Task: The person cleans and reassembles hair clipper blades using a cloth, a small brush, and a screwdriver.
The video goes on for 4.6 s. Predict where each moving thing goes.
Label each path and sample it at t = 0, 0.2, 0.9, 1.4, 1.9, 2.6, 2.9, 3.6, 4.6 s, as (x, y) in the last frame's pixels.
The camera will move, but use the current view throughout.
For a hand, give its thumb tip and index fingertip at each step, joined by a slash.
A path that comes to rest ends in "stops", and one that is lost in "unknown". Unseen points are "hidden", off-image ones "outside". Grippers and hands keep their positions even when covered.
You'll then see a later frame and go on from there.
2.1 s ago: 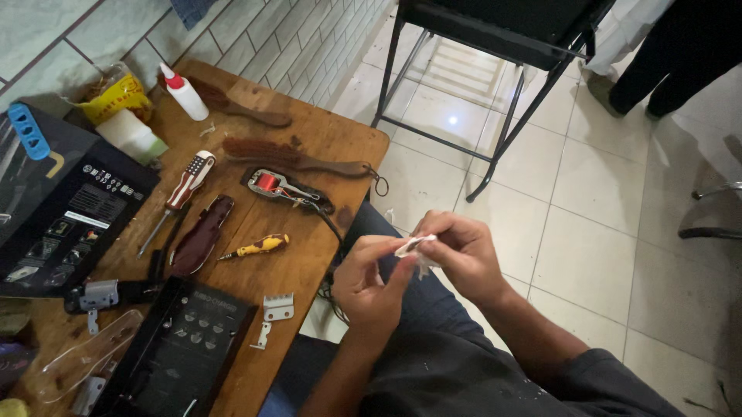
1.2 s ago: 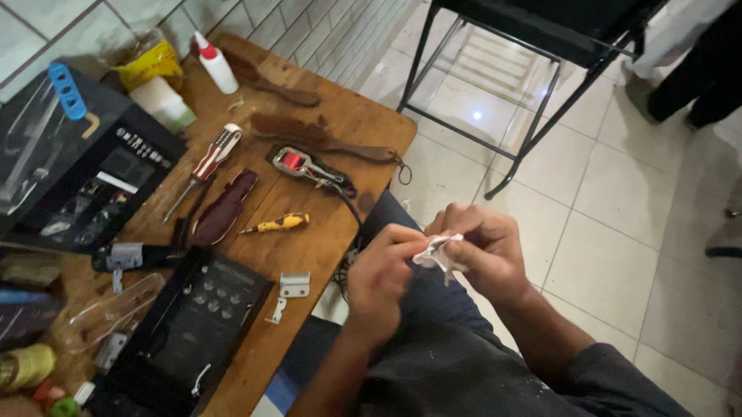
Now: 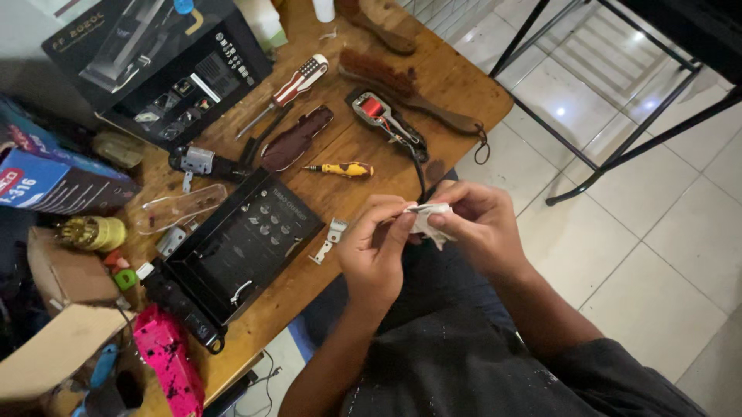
crumpled white tissue: (431, 221) (422, 219) (415, 228) (429, 206) (374, 188) (367, 235) (368, 238) (356, 252) (488, 203)
small slotted metal clipper blade: (419, 208) (404, 208) (395, 221) (359, 221) (330, 226) (340, 242) (332, 240) (342, 244) (474, 187)
left hand: (408, 217)/(410, 209) (396, 222)/(392, 207) (387, 231)/(378, 220) (352, 234)/(345, 230) (321, 239)/(316, 232) (344, 258)/(334, 236) (331, 256)/(321, 228) (349, 269)/(333, 235) (473, 217)/(468, 186)
right hand: (434, 217)/(434, 215) (436, 214)/(428, 206) (413, 230)/(406, 211) (427, 210)/(434, 200) (371, 191)/(359, 178) (360, 234)/(348, 219) (357, 239)/(350, 223) (354, 240)/(350, 230) (489, 214)/(497, 199)

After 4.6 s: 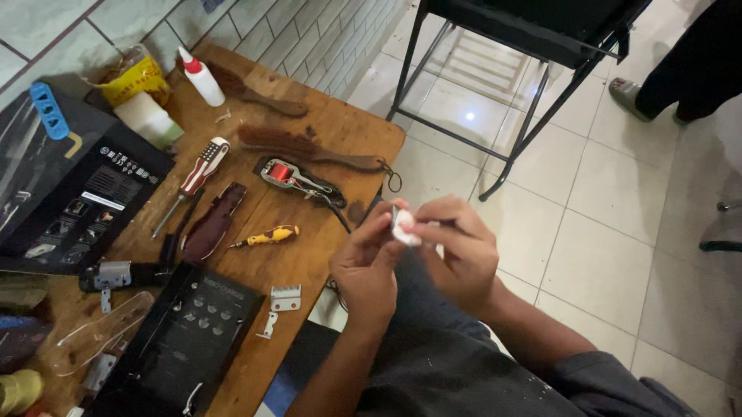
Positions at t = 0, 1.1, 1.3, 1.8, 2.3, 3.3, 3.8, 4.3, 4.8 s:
crumpled white tissue: (405, 227) (389, 229) (414, 258) (420, 261) (371, 237) (345, 240) (307, 261) (296, 244) (263, 281)
small slotted metal clipper blade: (394, 215) (379, 219) (390, 244) (396, 246) (363, 231) (321, 270) (267, 360) (258, 367) (252, 364)
left hand: (402, 242)/(388, 216) (389, 231)/(372, 214) (395, 266)/(392, 229) (402, 271)/(391, 236) (368, 247)/(360, 218) (308, 281)/(292, 269) (271, 376)/(268, 367) (270, 383)/(255, 379) (259, 386)/(247, 374)
right hand: (411, 236)/(409, 222) (393, 227)/(390, 214) (408, 232)/(396, 230) (410, 237)/(397, 243) (389, 232)/(382, 223) (346, 241)/(349, 235) (315, 254)/(310, 250) (307, 238)/(301, 235) (280, 272)/(269, 268)

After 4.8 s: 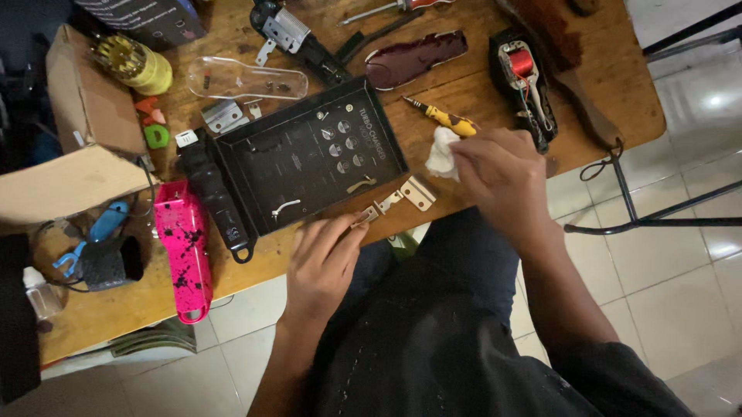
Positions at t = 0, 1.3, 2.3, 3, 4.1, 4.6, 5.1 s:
crumpled white tissue: (443, 153) (456, 138) stops
small yellow screwdriver: (444, 117) (434, 104) (373, 114) (392, 135) (545, 112) (543, 116) (403, 127)
left hand: (358, 238)/(361, 222) (332, 209)/(330, 201) (327, 209)/(323, 199) (320, 191)/(301, 170) (425, 60)/(433, 52) (388, 88)/(392, 59) (314, 170)/(309, 153)
right hand: (459, 158)/(459, 146) (446, 110)/(450, 94) (371, 120)/(363, 106) (392, 138)/(377, 119) (563, 124)/(571, 106) (564, 124)/(565, 110) (407, 134)/(406, 112)

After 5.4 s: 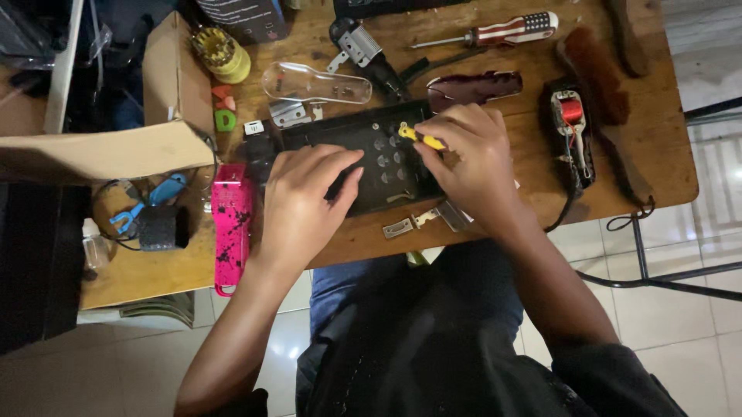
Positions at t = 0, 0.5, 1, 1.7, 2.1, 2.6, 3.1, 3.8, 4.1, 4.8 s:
small yellow screwdriver: (422, 138) (444, 149) (524, 146) (522, 174) (461, 179) (462, 175) (535, 151) (519, 150) (440, 145) (453, 128)
left hand: (358, 173)/(356, 157) (377, 160)/(375, 137) (441, 114)/(442, 105) (440, 154)/(444, 135) (378, 178)/(381, 160) (409, 188)/(406, 156) (429, 132)/(426, 124) (412, 121)/(413, 104) (370, 121)/(370, 103) (385, 139)/(384, 104)
right hand: (419, 147)/(422, 129) (446, 156)/(452, 136) (534, 156)/(546, 141) (530, 180)/(543, 160) (457, 184)/(458, 165) (470, 176)/(477, 160) (552, 158)/(558, 153) (528, 165)/(540, 149) (452, 156)/(455, 134) (468, 139)/(476, 121)

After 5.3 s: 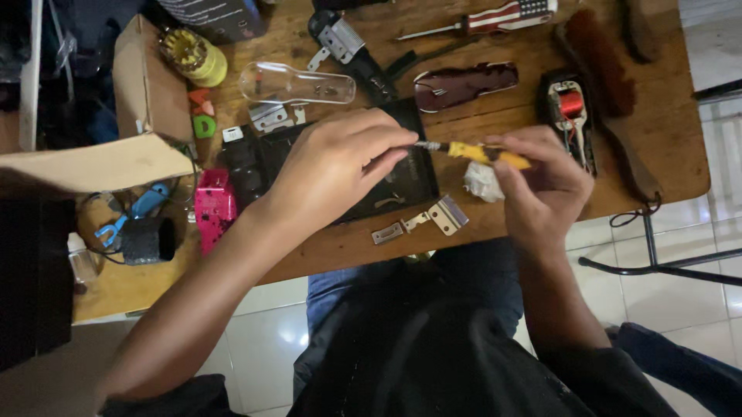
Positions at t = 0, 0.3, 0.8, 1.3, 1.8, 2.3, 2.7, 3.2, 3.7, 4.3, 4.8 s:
small yellow screwdriver: (473, 152) (550, 140) (530, 146) (434, 137) (470, 147) (525, 160) (550, 166) (463, 131) (484, 144) stops
open black clipper body with red coil: (568, 114) (568, 114) (568, 114) (568, 114) (568, 114) (568, 114) (568, 114) (568, 114) (571, 124) (601, 150) (557, 255)
left hand: (404, 158)/(408, 142) (449, 116)/(459, 103) (436, 101)/(442, 76) (372, 128)/(372, 115) (408, 157)/(414, 136) (471, 108)/(482, 98) (482, 112)/(495, 86) (473, 214)/(483, 199) (481, 242)/(492, 228) (465, 260)/(477, 250) (537, 289)/(528, 197)
right hand: (494, 164)/(501, 144) (575, 155)/(587, 145) (556, 159)/(568, 145) (435, 150)/(435, 130) (482, 161)/(491, 143) (548, 176)/(565, 166) (577, 183)/(598, 171) (497, 144)/(503, 122) (562, 164)/(613, 124) (593, 201)/(613, 161) (597, 316)/(531, 245)

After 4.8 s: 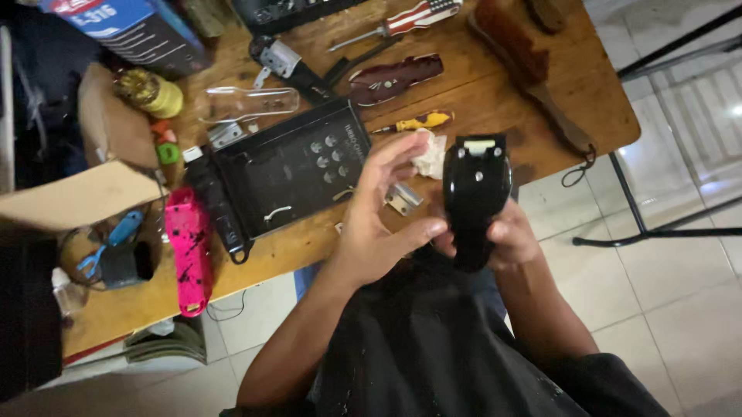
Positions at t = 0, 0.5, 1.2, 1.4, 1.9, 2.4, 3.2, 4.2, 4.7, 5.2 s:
open black clipper body with red coil: (477, 197) (351, 258) (272, 260) (276, 257) (253, 267) (235, 273) (275, 247) (292, 236) stops
thin metal lever bracket: (369, 203) (369, 203) (369, 203) (369, 203) (369, 203) (369, 203) (398, 200) (365, 229) (361, 226) (357, 230)
left hand: (435, 216)/(411, 136) (344, 294)/(386, 234) (196, 301)/(257, 217) (195, 291)/(264, 213) (264, 280)/(274, 238) (266, 278)/(279, 271) (302, 261)/(265, 203) (326, 247)/(291, 208) (323, 248)/(283, 206) (319, 248)/(301, 227)
right hand: (496, 231)/(438, 186) (414, 300)/(388, 260) (382, 299)/(365, 287) (379, 303)/(364, 298) (355, 291)/(350, 291) (366, 207)/(355, 195) (375, 211)/(371, 202) (352, 233)/(341, 209) (347, 228)/(334, 208) (329, 248)/(319, 216)

